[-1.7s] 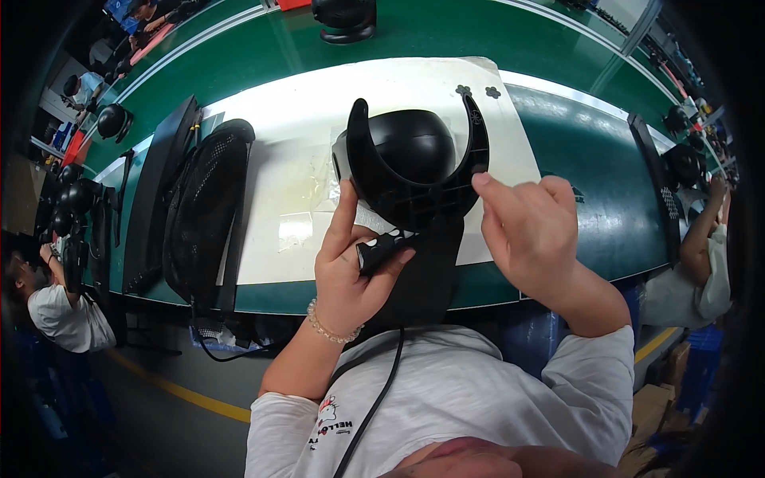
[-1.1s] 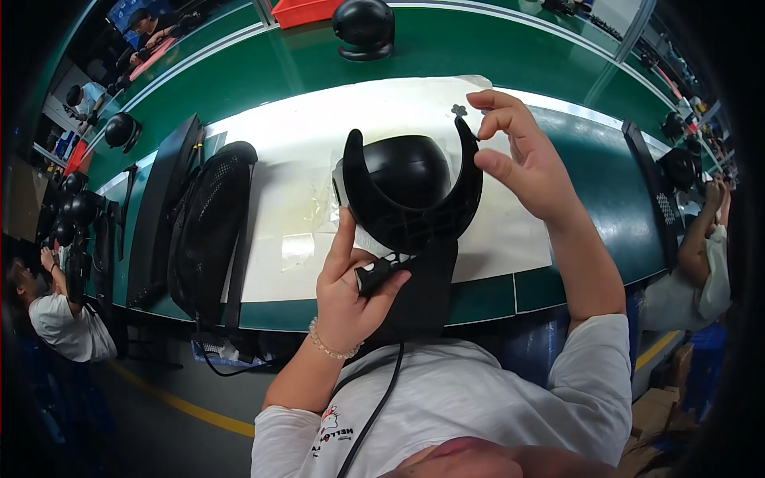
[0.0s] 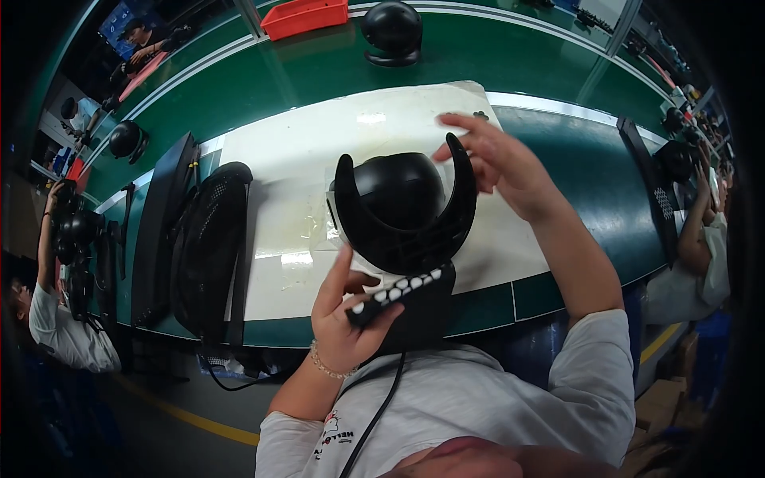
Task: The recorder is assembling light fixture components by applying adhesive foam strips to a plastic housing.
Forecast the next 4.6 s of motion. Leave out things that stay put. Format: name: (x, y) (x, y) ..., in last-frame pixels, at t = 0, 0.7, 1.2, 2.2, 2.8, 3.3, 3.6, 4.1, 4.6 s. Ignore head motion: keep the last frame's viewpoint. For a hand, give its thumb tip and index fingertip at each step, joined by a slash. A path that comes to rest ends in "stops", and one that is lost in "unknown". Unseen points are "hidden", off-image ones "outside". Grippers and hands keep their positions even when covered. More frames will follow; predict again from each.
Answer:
black round housing with crescent base: (402, 206) (288, 35) (303, 30) stops
black round housing with crescent base: (392, 32) (392, 32) (392, 32) (424, 114) (380, 190) stops
black sheet of adhesive foam pads: (409, 306) (391, 300) (398, 304) (385, 306) (359, 300) (367, 299) (362, 300) (358, 293) (361, 304)
left hand: (400, 306)/(378, 294) (392, 289)/(385, 274) (395, 295)/(384, 280) (394, 291)/(386, 272) (351, 286)/(337, 272) (358, 278)/(341, 266) (354, 272)/(333, 272) (355, 277)/(338, 272) (356, 282)/(331, 276)
right hand: (473, 141)/(444, 133) (344, 86)/(350, 83) (378, 74)/(385, 64) (486, 67)/(471, 71) (411, 278)/(405, 202) (417, 271)/(406, 232) (425, 259)/(426, 241) (422, 257)/(424, 228) (418, 276)/(416, 244)

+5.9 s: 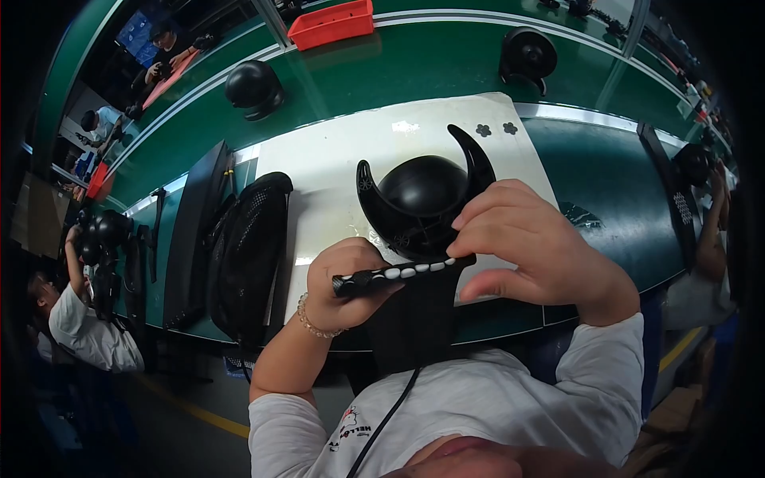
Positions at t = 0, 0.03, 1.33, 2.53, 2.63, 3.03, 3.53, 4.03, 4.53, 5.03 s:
black sheet of adhesive foam pads: (410, 308) (410, 308) (414, 306) (407, 298) (408, 301) (407, 303) (403, 311) (402, 316) (416, 317) (426, 310)
left hand: (403, 285)/(386, 283) (403, 284)/(385, 283) (402, 285)/(384, 282) (398, 281)/(385, 276) (399, 281)/(386, 276) (400, 285)/(389, 278) (410, 292)/(406, 283) (409, 297)/(403, 291) (412, 297)/(403, 289) (414, 297)/(410, 284)
right hand: (465, 273)/(464, 250) (467, 273)/(464, 250) (480, 233)/(471, 219) (456, 260)/(456, 246) (460, 260)/(453, 251) (461, 271)/(462, 268) (445, 301)/(421, 304) (445, 312)/(417, 311) (480, 309)/(457, 286) (467, 226)/(430, 150)

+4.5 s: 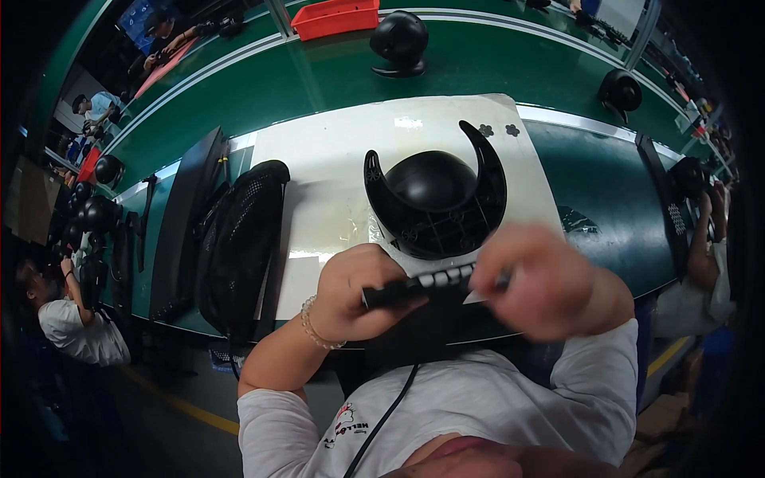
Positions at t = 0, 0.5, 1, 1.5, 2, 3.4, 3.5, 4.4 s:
black round housing with crescent base: (434, 198) (422, 201) (428, 202) (432, 202) (438, 202) (435, 206) (434, 204) (453, 199)
right hand: (489, 309)/(477, 284) (476, 225)/(446, 145) (483, 240)/(446, 215) (503, 227)/(505, 148) (515, 245)/(513, 226) (508, 273)/(479, 255) (505, 268)/(480, 244) (509, 214)/(510, 201)

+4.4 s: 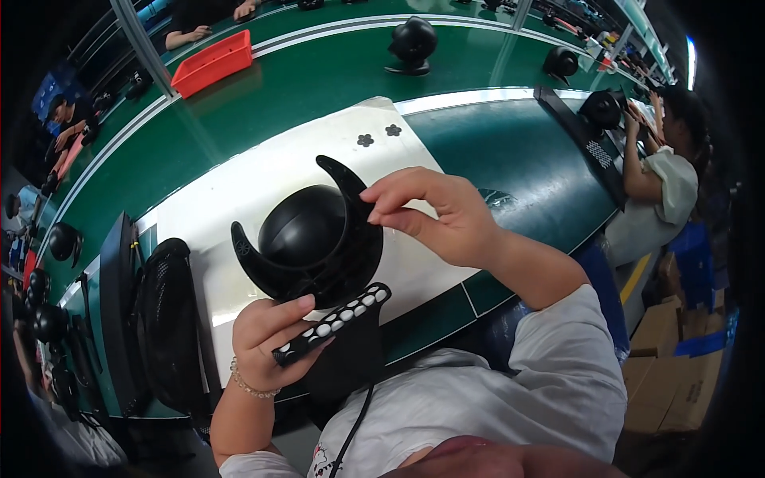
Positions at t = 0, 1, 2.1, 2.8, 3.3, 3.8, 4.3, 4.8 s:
black round housing with crescent base: (313, 239) (315, 243) (317, 242) (316, 243) (290, 240) (289, 240) (296, 258) (293, 267)
black sheet of adhesive foam pads: (343, 347) (342, 346) (329, 361) (340, 357) (330, 355) (330, 356) (336, 345) (338, 346)
left hand: (326, 333)/(306, 324) (321, 334)/(319, 323) (319, 336)/(319, 325) (317, 337)/(321, 323) (320, 324)/(315, 314) stops
right hand: (388, 228)/(381, 216) (398, 247)/(382, 227) (355, 349)/(350, 353) (363, 356)/(351, 374) (314, 282)/(269, 257) (332, 295)/(285, 289) (256, 228)/(252, 219) (277, 239)/(260, 222)

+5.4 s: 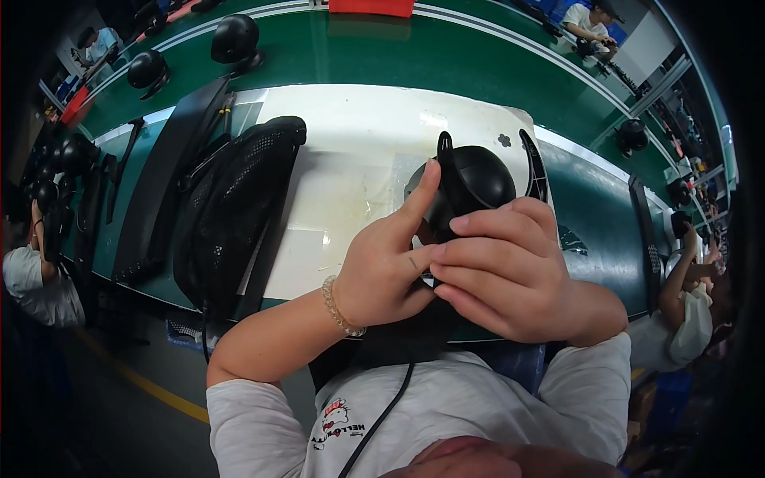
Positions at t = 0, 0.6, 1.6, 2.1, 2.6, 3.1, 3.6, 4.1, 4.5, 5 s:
black round housing with crescent base: (470, 186) (497, 191) (534, 174) (579, 164) (525, 49) (529, 64) (553, 60) stops
black round housing with crescent base: (235, 42) (235, 42) (235, 42) (235, 42) (235, 42) (235, 42) (235, 42) (382, 11) (475, 80) (488, 193)
black sheet of adhesive foam pads: (418, 329) (426, 306) (438, 299) (437, 299) (446, 294) (438, 284) (412, 260) (404, 258) (417, 286) (433, 298)
left hand: (433, 269)/(443, 250) (433, 267)/(439, 254) (434, 264)/(435, 257) (431, 270)/(427, 262) (432, 275)/(431, 259) (429, 264)/(436, 241) (414, 212)/(407, 209) (425, 220)/(418, 208) (427, 255)/(418, 240) (422, 280)/(416, 267)
right hand: (460, 287)/(449, 265) (473, 286)/(472, 293) (535, 164)/(533, 155) (530, 132)/(518, 158) (488, 87)/(490, 84) (506, 96)/(510, 98) (423, 101)/(418, 92) (374, 66)/(381, 63) (510, 70)/(497, 79) (521, 208)/(543, 138)

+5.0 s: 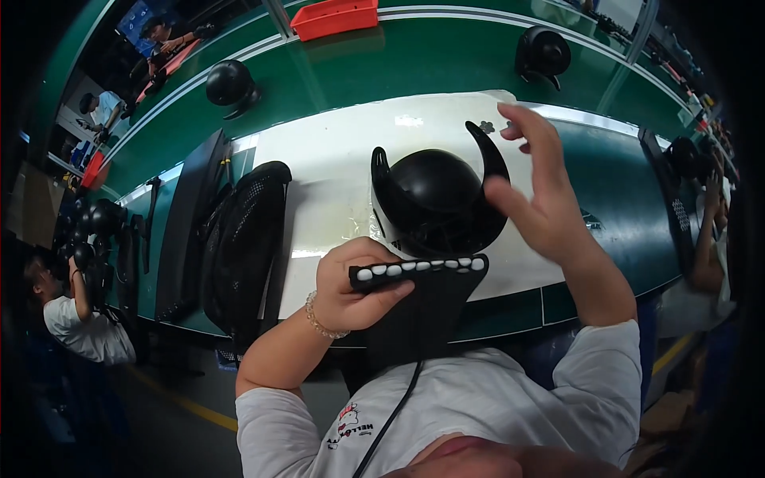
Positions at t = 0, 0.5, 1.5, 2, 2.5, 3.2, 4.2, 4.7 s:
black sheet of adhesive foam pads: (418, 305) (428, 308) (414, 304) (415, 313) (420, 321) (431, 306) (428, 306) (424, 307)
left hand: (406, 288)/(397, 277) (416, 297)/(401, 266) (408, 281)/(391, 282) (417, 290)/(406, 284) (414, 303)/(424, 283) (418, 290)/(420, 271) (420, 283)/(415, 268) (418, 282)/(410, 267)
right hand: (482, 204)/(496, 121) (458, 290)/(449, 265) (481, 277)/(478, 265) (466, 306)/(467, 304) (471, 319)/(464, 318) (480, 221)/(487, 169) (491, 241)/(487, 184) (491, 253)/(497, 213)

